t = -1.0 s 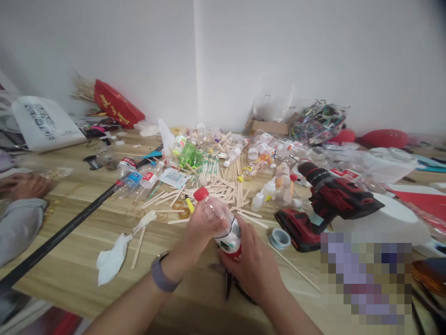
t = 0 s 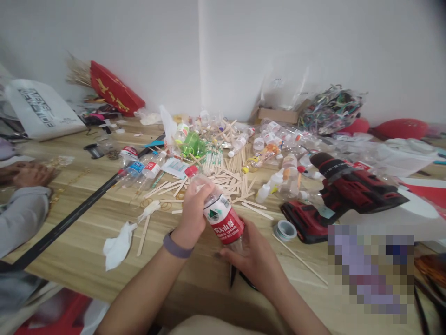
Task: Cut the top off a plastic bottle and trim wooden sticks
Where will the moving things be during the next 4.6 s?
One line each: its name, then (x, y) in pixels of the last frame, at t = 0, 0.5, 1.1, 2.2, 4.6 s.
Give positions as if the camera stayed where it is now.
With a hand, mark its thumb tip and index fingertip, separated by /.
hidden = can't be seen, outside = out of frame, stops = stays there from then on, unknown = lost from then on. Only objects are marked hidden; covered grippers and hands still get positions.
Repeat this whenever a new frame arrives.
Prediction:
red-capped clear bottle with red and white label: (220, 214) (219, 218) (220, 223) (221, 228) (268, 171)
clear water bottle with mostly white label: (239, 143) (239, 143) (239, 143) (239, 143) (220, 183)
left hand: (215, 184)/(209, 186) (211, 185)/(208, 189) (211, 191)/(211, 185) (209, 193)/(208, 191) (198, 160)/(197, 161)
right hand: (225, 248)/(235, 216) (228, 247)/(232, 224) (229, 252)/(234, 223) (231, 254)/(234, 233) unknown

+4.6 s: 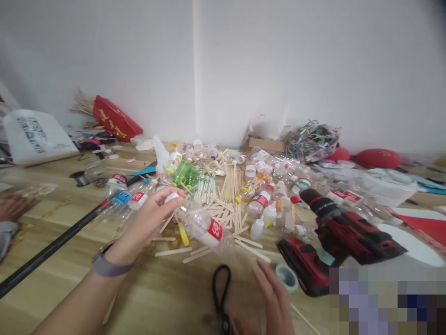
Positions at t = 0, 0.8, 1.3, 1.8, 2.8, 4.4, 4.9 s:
clear water bottle with mostly white label: (206, 227) (205, 270) (220, 320) outside outside hidden hidden
white bottle cap: (172, 199) (210, 202) (263, 267) (271, 315) (278, 315) stops
left hand: (184, 198)/(184, 199) (221, 274)/(224, 259) outside/(225, 296) unknown

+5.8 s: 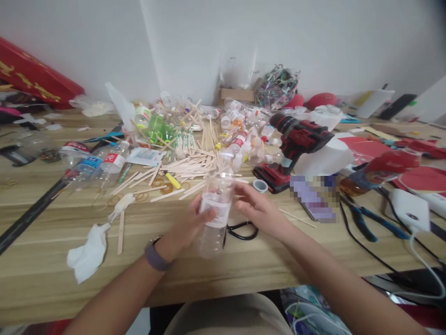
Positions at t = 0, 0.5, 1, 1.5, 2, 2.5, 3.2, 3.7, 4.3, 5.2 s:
clear water bottle with mostly white label: (216, 207) (199, 194) (214, 232) (185, 234) (175, 231) (192, 244) (205, 242) (205, 243) (204, 246) (208, 249)
black scissors: (229, 228) (219, 230) (229, 232) (220, 230) (227, 237) (267, 197) (254, 213) (248, 219) (250, 220) (244, 222)
left hand: (219, 209)/(218, 191) (200, 191)/(204, 186) (218, 235)/(226, 202) (189, 183)/(203, 189) (172, 175)/(193, 179) (202, 191)/(212, 194) (219, 208)/(221, 206) (221, 211)/(224, 207) (223, 213)/(224, 209) (225, 216)/(227, 210)
right hand: (228, 204)/(224, 189) (229, 243)/(225, 240) (229, 193)/(224, 188) (226, 243)/(225, 236) (236, 246)/(235, 239) (255, 196)/(243, 194) (239, 206)/(231, 201) (235, 209)/(229, 207) (237, 209)/(233, 212) (234, 210)/(231, 213)

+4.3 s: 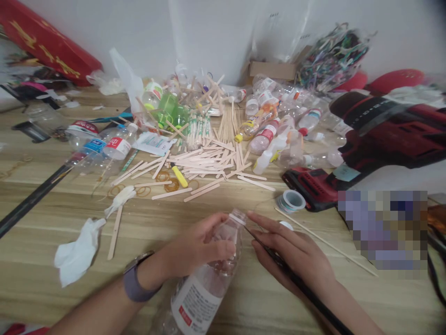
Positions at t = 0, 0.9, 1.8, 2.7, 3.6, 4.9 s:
clear water bottle with mostly white label: (205, 288) (211, 287) (207, 292) (209, 299) (211, 298) (214, 292)
black scissors: (280, 262) (269, 262) (272, 257) (273, 265) (276, 259) (269, 259)
left hand: (239, 246)/(239, 228) (242, 248)/(242, 227) (227, 248)/(253, 244) (235, 265)/(248, 263) (226, 240)/(261, 278) (245, 266)/(245, 240)
right hand: (260, 238)/(253, 241) (256, 239)/(249, 242) (258, 235)/(248, 232) (258, 246)/(249, 242) (263, 233)/(254, 237) (250, 232)/(248, 240)

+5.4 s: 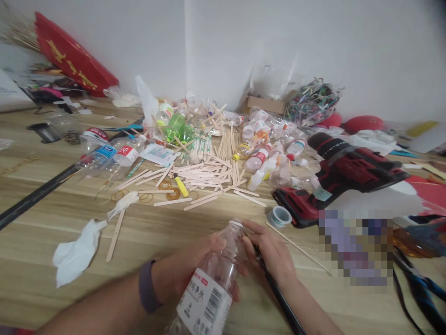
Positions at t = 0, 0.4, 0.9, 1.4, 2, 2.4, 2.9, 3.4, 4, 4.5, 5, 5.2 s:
black scissors: (259, 257) (259, 261) (270, 256) (271, 258) (274, 255) (280, 249) (267, 256) (259, 265) (261, 257) (272, 258) (261, 255) (258, 256)
left hand: (226, 243)/(242, 254) (235, 255)/(242, 247) (235, 258)/(235, 244) (235, 252)/(236, 233) (231, 257)/(234, 236) (233, 253)/(243, 237) (233, 253)/(236, 236) (231, 255)/(233, 237) (236, 269)/(238, 238) (232, 244)/(239, 231) (236, 250)/(234, 231) (235, 251)/(234, 231)
right hand: (247, 236)/(244, 242) (246, 240)/(243, 249) (246, 233)/(249, 255) (248, 236)/(247, 252) (251, 238)/(252, 257) (252, 234)/(252, 256) (248, 239)/(244, 247) stops

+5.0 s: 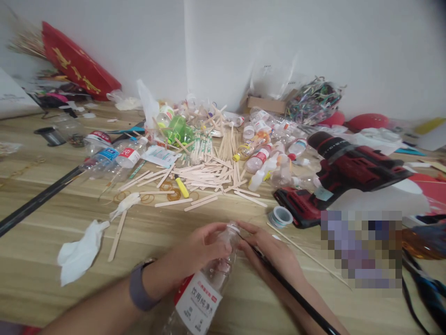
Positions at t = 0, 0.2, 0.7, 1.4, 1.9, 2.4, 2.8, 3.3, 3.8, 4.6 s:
black scissors: (261, 255) (258, 256) (257, 266) (270, 258) (280, 255) (257, 254) (260, 253) (275, 257) (263, 266) (270, 262)
left hand: (235, 250)/(234, 231) (234, 251)/(234, 231) (234, 253)/(235, 233) (235, 250)/(239, 235) (232, 246)/(234, 228) (235, 256)/(232, 231) (236, 262)/(234, 230) (234, 246)/(239, 231) (238, 259)/(232, 227) (235, 248)/(236, 233)

